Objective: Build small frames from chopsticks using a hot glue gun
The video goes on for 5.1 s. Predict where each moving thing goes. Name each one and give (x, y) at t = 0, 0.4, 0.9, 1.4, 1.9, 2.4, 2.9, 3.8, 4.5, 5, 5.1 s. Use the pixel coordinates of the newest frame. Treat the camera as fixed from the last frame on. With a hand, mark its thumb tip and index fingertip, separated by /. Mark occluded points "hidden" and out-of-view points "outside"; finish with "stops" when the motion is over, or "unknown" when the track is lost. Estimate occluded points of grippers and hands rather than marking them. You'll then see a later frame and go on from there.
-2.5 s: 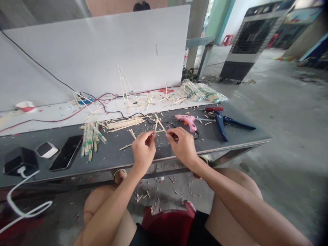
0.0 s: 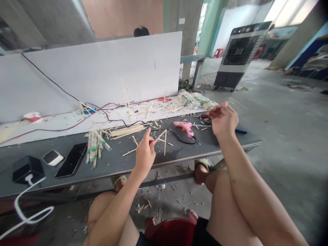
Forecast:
A-shaped chopstick frame: (163, 139) (167, 143) (165, 140) (166, 142) (165, 141) (157, 134) (155, 133) (158, 137) (162, 146) stops
left hand: (153, 140)/(151, 128) (158, 141)/(160, 128) (155, 141)/(155, 128) (159, 142)/(163, 130) (155, 141)/(158, 129) (147, 138)/(145, 127) (146, 137)/(144, 126) (150, 139)/(149, 135) (155, 150)/(157, 151) stops
right hand: (221, 102)/(214, 110) (169, 137)/(166, 137) (197, 112)/(196, 119) (169, 136)/(167, 138) (171, 126)/(171, 129) (194, 123)/(191, 116) (210, 116)/(214, 121) (163, 142)/(165, 146) (162, 145)/(161, 146) stops

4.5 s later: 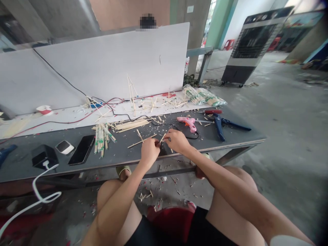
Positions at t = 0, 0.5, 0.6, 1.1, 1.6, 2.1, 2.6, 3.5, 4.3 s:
left hand: (158, 144)/(160, 144) (158, 143)/(161, 145) (158, 144)/(161, 145) (158, 143)/(161, 145) (162, 142)/(163, 142) (167, 141)/(169, 140) (179, 151)/(182, 148) (121, 123)/(122, 125) (125, 124)/(125, 123)
right hand: (165, 139)/(163, 140) (166, 140)/(163, 142) (166, 140)/(163, 142) (186, 122)/(183, 123) (192, 129)/(188, 127) (180, 139)/(177, 138) (189, 129)/(187, 129) (193, 119)/(191, 122) (209, 120)/(203, 118)

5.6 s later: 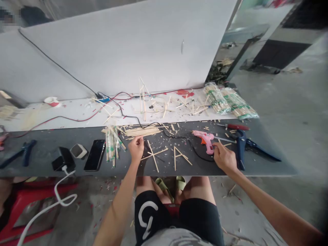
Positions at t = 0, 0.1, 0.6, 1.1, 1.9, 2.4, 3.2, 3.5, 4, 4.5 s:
short chopstick piece: hidden hidden hidden hidden hidden hidden (125, 121) (132, 130) hidden hidden
left hand: (142, 138)/(143, 137) (143, 138)/(144, 138) (143, 140)/(144, 140) (123, 140)/(128, 141) (125, 116)/(128, 114) (134, 106)/(131, 105) (128, 122)/(128, 122) (130, 134)/(133, 133) (139, 137)/(141, 139) (139, 139)/(142, 141)
right hand: (216, 148)/(212, 145) (215, 148)/(212, 145) (214, 148)/(211, 145) (213, 147)/(211, 144) (208, 147)/(209, 144) (208, 146)/(208, 143) (208, 145)/(208, 143) (207, 146)/(208, 143) (208, 145)/(207, 142) (204, 141)/(208, 140)

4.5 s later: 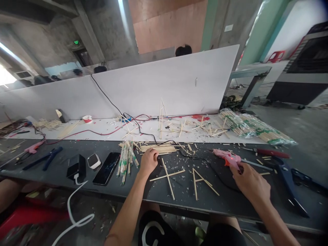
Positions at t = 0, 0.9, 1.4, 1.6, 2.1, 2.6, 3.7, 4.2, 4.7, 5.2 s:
blue cutting pliers: (289, 175) (292, 172) (295, 177) (304, 183) outside (326, 199) (262, 170) (268, 170) stops
left hand: (155, 154)/(158, 157) (155, 154)/(156, 156) (155, 153)/(156, 155) (155, 154)/(156, 155) (156, 155)/(157, 157) (156, 155)/(158, 156) (158, 153)/(157, 155) (157, 153)/(157, 155) (154, 160)/(156, 161) (149, 159)/(151, 157)
right hand: (232, 165)/(236, 165) (260, 170)/(282, 164) (290, 179)/(302, 180) (301, 186)/(316, 188) (321, 186)/(324, 185) (287, 188)/(298, 189) (262, 177)/(266, 168) (266, 176)/(273, 168) (261, 177)/(271, 168) (260, 176)/(272, 167)

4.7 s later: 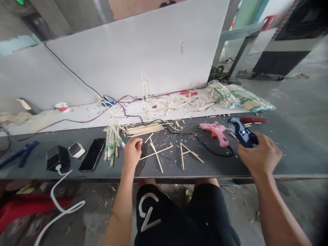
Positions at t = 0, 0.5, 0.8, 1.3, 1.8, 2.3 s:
left hand: (140, 141)/(143, 142) (135, 141)/(137, 139) (132, 140)/(134, 138) (127, 140)/(129, 137) (120, 141)/(121, 138) (107, 148)/(105, 146)

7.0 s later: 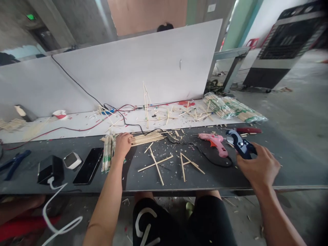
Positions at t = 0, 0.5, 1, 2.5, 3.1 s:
blue cutting pliers: (243, 147) (296, 154) (304, 157) (276, 147) (254, 145)
left hand: (129, 138)/(134, 137) (130, 138)/(132, 137) (136, 133)/(138, 132) (132, 129)/(132, 130) (133, 134)/(132, 133)
right hand: (238, 150)/(248, 141) (268, 151)/(279, 150) (273, 152)/(286, 150) (265, 152)/(280, 149) (249, 150)/(261, 147)

